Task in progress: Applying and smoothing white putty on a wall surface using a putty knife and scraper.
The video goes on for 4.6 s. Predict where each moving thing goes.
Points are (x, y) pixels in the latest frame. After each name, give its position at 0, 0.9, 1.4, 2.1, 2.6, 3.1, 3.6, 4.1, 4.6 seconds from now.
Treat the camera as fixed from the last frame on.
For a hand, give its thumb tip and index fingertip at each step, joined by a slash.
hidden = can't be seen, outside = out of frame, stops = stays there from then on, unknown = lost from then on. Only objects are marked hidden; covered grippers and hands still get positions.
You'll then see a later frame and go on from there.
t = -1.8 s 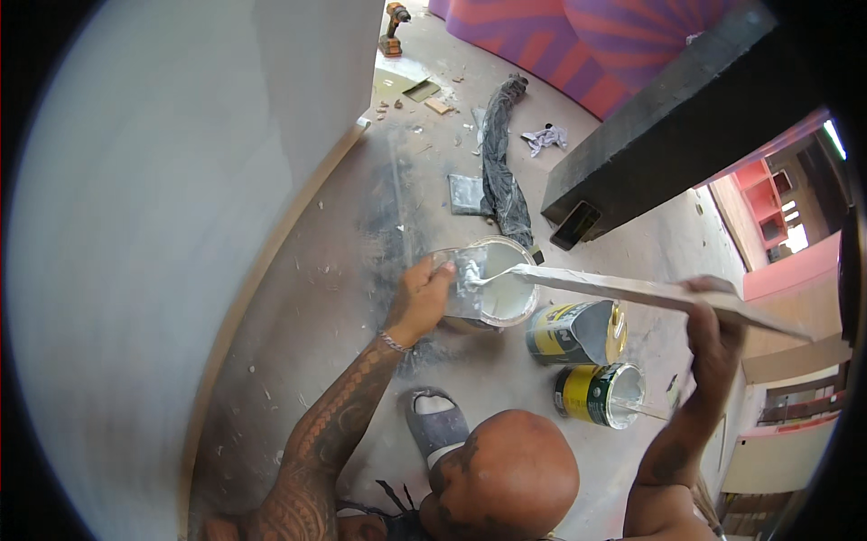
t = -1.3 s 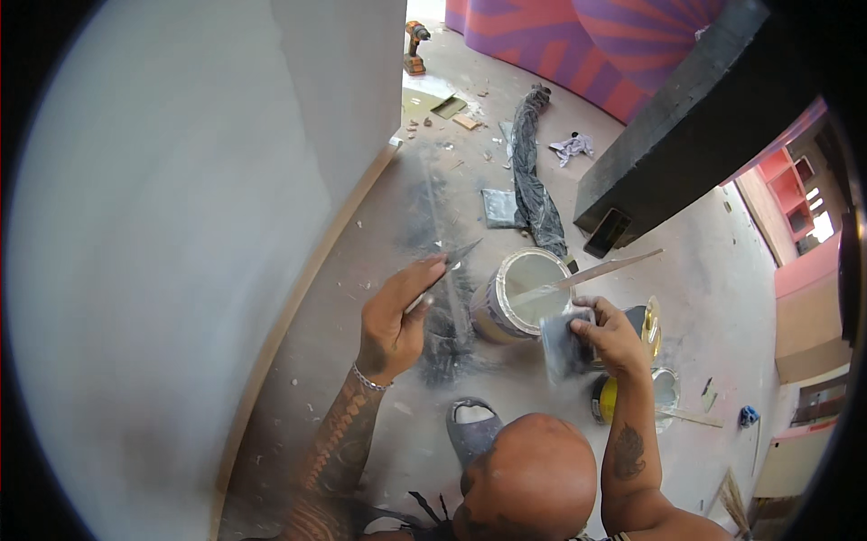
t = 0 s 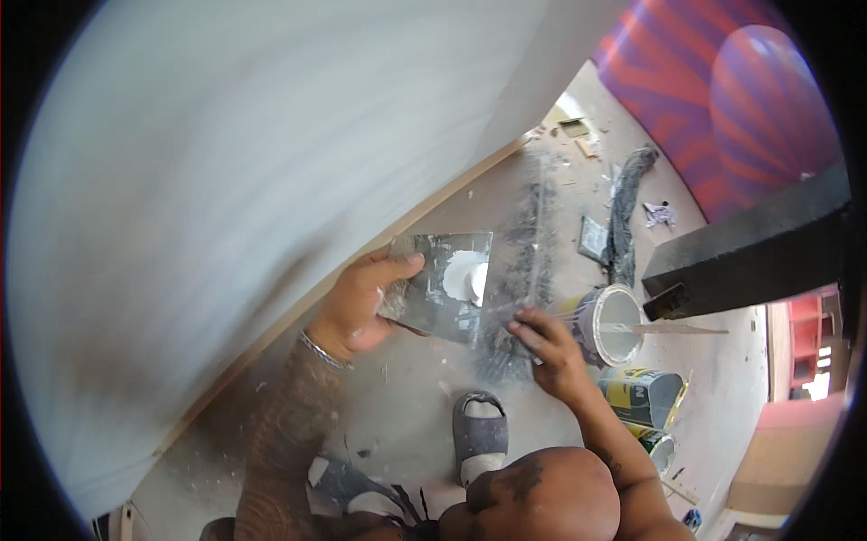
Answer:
putty-smeared wide metal scraper: (440, 285) (366, 306) (374, 302) (353, 301) (355, 305) (339, 297) (336, 297) (342, 309) (341, 303)
smooth steel putty knife: (512, 329) (471, 185) (452, 201) (396, 223) (399, 319) (462, 173) (382, 229) (392, 298) (469, 174)
left hand: (417, 258)/(437, 258) (343, 289)/(351, 286) (349, 287)/(356, 281) (334, 294)/(342, 280) (335, 308)/(345, 299) (317, 291)/(325, 271) (308, 294)/(319, 273) (320, 303)/(327, 293) (323, 291)/(328, 274)
right hand: (537, 352)/(511, 328) (467, 200)/(473, 180) (447, 222)/(450, 190) (388, 249)/(404, 215) (408, 350)/(388, 313) (460, 198)/(467, 170) (377, 258)/(390, 223) (398, 325)/(395, 283) (464, 199)/(473, 170)

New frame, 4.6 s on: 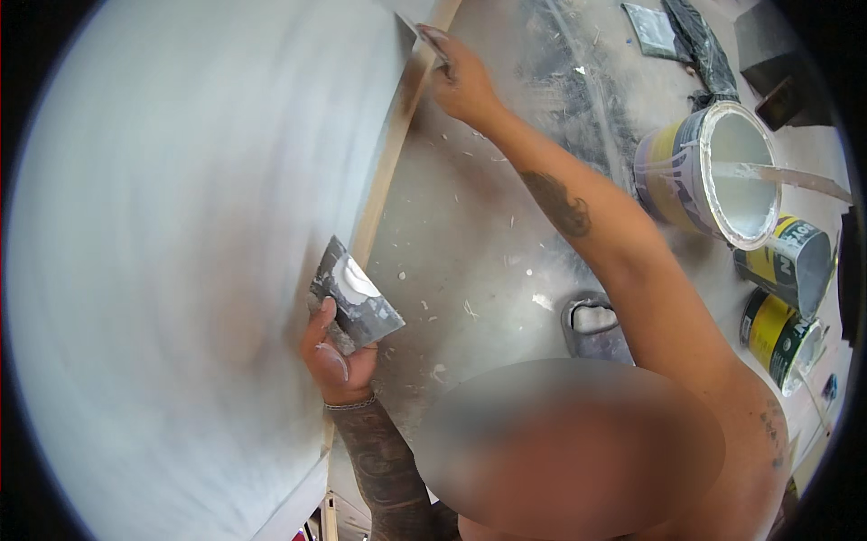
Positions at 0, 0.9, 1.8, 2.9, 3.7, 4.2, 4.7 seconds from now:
putty-smeared wide metal scraper: (354, 298) (368, 290) (399, 272) (339, 316) (371, 247) (426, 256) (224, 501)
smooth steel putty knife: (423, 41) (414, 278) (428, 258) (374, 265) (504, 233) (481, 416) (589, 286)
left hand: (323, 305)/(327, 274) (346, 305)/(348, 282) (374, 282)/(383, 265) (314, 333)/(311, 304) (349, 273)/(367, 245) (374, 244)/(409, 227) (328, 530)/(290, 521)
right hand: (442, 70)/(424, 32) (454, 287)/(393, 272) (469, 267)/(429, 255) (399, 273)/(358, 252) (535, 233)/(522, 205) (538, 409)/(456, 477) (648, 246)/(605, 231)

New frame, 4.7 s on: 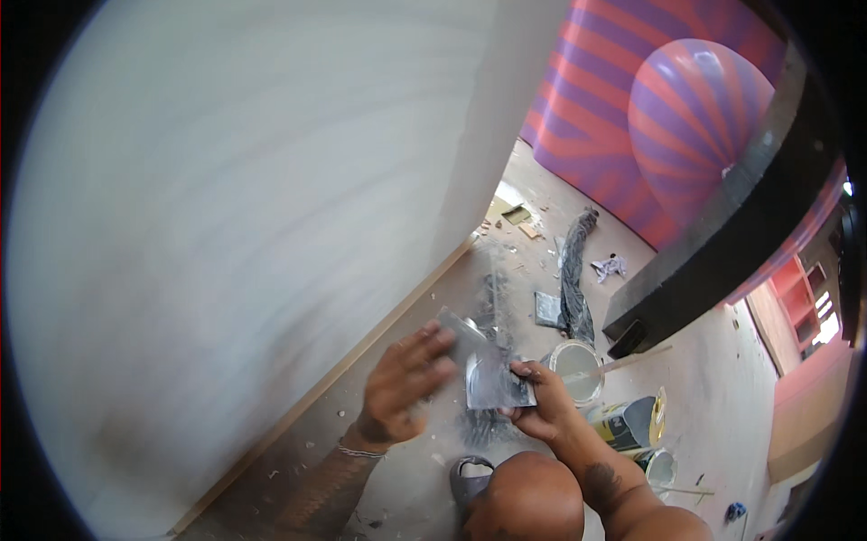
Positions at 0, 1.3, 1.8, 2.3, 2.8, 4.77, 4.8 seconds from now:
putty-smeared wide metal scraper: (458, 333) (463, 337) (501, 253) (548, 238) (482, 202) (446, 219) (447, 218)
smooth steel putty knife: (497, 381) (524, 416) (558, 308) (613, 237) (534, 247) outside outside
lilac and yellow bucket of white putty: (573, 373) (565, 368) (595, 279) stops
left hand: (443, 389)/(452, 361) (448, 321)/(454, 320) (490, 241)/(491, 243) (531, 256)/(539, 244) (464, 183)/(476, 191) (427, 204)/(421, 203) (429, 203)/(423, 201)
right hand: (519, 363)/(505, 361) (537, 417)/(537, 414) (566, 315)/(566, 312) (623, 234)/(599, 219) (562, 272)/(538, 241) outside outside

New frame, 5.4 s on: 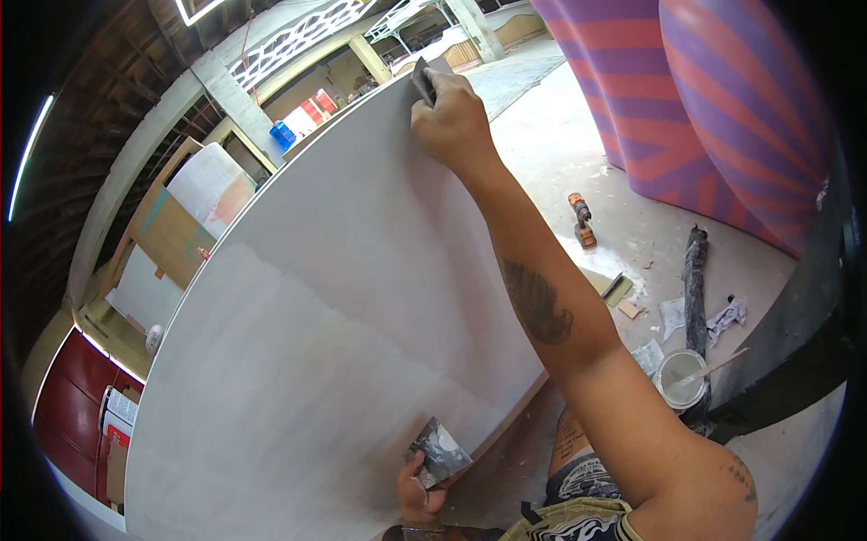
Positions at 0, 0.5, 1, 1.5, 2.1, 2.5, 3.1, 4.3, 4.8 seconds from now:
putty-smeared wide metal scraper: (439, 453) (442, 447) (439, 454) (374, 461) (397, 441) (389, 441) (390, 443) (389, 446) (372, 421)
smooth steel putty knife: (424, 81) (333, 155) (239, 271) (356, 464) (208, 267) (359, 419) (457, 81) (254, 354) (471, 406)
left hand: (421, 453)/(426, 443) (421, 449)/(428, 436) (417, 456)/(422, 444) (352, 456)/(358, 439) (373, 449)/(382, 432) (365, 440)/(370, 428) (369, 450)/(375, 438) (373, 454)/(375, 442) (372, 462)/(359, 433)
right hand: (424, 98)/(433, 73) (334, 189)/(347, 136) (255, 306)/(247, 241) (402, 466)/(338, 469) (232, 254)/(220, 260) (420, 423)/(345, 428) (460, 109)/(460, 70) (288, 347)/(250, 311) (491, 391)/(477, 396)

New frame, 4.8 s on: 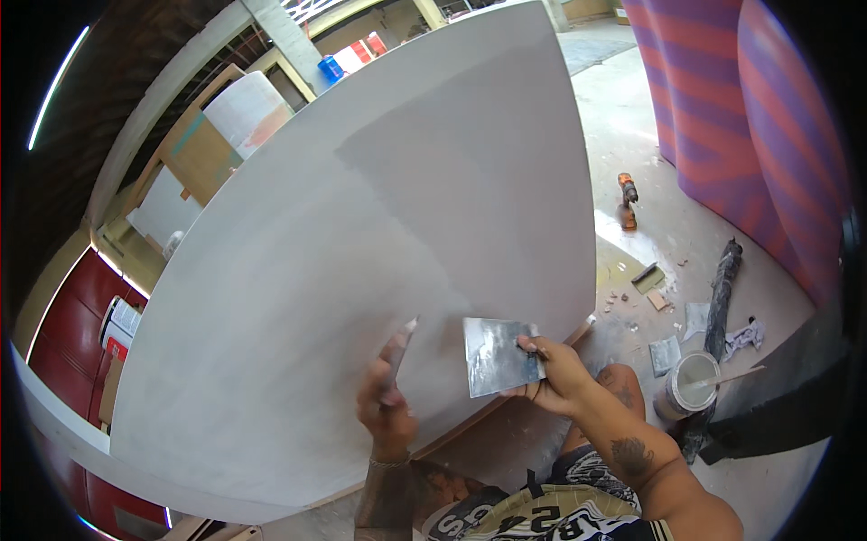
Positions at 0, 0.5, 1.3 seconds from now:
putty-smeared wide metal scraper: (400, 352) (481, 382) (467, 403)
smooth steel putty knife: (500, 356) (578, 73) (528, 46)
left hand: (391, 396)/(383, 362) (464, 400)/(485, 375) (465, 413)/(476, 391)
right hand: (523, 343)/(507, 346) (585, 100)/(573, 74) (534, 70)/(542, 44)

